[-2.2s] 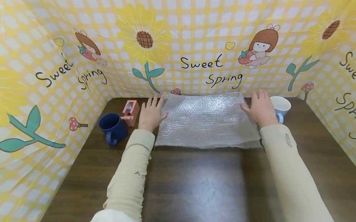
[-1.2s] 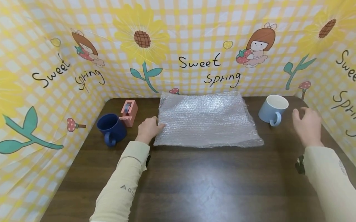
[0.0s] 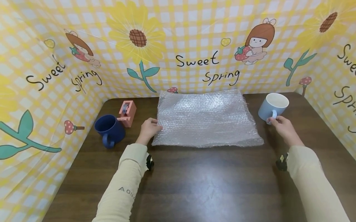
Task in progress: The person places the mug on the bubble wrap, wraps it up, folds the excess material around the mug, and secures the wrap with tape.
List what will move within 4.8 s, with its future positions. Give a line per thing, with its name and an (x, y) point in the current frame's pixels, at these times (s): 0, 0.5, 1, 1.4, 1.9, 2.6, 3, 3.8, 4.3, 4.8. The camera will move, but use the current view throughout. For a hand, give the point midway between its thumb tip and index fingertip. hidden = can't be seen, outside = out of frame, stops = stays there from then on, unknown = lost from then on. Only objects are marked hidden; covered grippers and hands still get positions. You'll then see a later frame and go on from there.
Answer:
light blue mug: (273, 108) (272, 108) (270, 105) (261, 95) (221, 98) (208, 107) (205, 107) (205, 108) stops
right hand: (260, 119) (256, 117) (256, 113) (242, 105) (203, 110) (190, 117) (187, 119) (190, 121) (225, 119) (242, 125)

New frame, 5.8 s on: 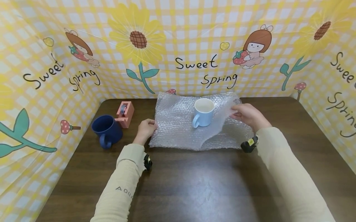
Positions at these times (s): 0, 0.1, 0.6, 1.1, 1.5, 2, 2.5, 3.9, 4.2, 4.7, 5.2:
bubble wrap sheet: (200, 123) (198, 123) (194, 122) (192, 122) (193, 122) (193, 122) (194, 120) (202, 120) (203, 120) (204, 119) (205, 118)
left hand: (151, 123) (151, 123) (151, 123) (151, 118) (150, 112) (153, 109) (165, 103) (196, 103) (194, 103) (193, 106) (191, 106)
right hand: (222, 109) (217, 105) (209, 103) (205, 114) (205, 115) (204, 116) (204, 117) (204, 118) (204, 116) (209, 111) (216, 108)

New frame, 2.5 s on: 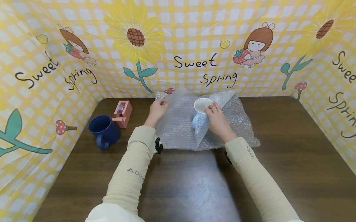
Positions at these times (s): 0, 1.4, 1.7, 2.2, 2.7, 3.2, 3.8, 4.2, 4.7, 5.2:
bubble wrap sheet: (194, 120) (201, 120) (202, 120) (203, 120) (205, 118) (205, 118) (205, 117) (205, 117) stops
left hand: (163, 103) (195, 103) (194, 103) (192, 106) stops
right hand: (204, 117) (203, 118) (203, 116) (208, 111) (216, 107) (216, 106) (210, 104) (212, 107) (204, 101) (205, 101)

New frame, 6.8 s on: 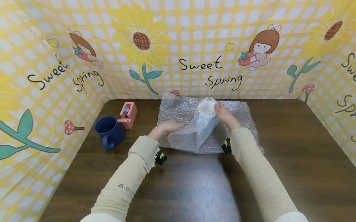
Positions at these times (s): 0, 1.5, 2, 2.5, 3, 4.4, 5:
bubble wrap sheet: (200, 126) (206, 122) (206, 121) (206, 121) (205, 122) stops
left hand: (177, 126) (196, 111) (199, 108) (199, 108) (198, 108) (181, 103) (135, 116)
right hand: (209, 101) (210, 102) (210, 103) (210, 101) (202, 104) stops

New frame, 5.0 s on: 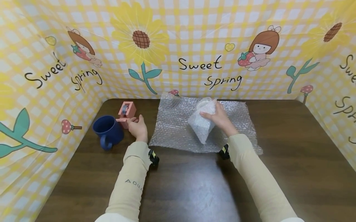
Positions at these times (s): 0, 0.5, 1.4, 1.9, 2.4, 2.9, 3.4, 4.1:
left hand: (134, 116) (127, 112) (120, 110) (122, 111) (124, 110) (124, 109) (125, 110) (129, 120)

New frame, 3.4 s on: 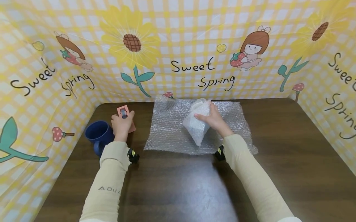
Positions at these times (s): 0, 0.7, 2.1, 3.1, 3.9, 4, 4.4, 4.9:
left hand: (118, 114) (123, 124) (118, 119) (120, 119) (119, 119) (120, 118) (123, 117) (120, 115)

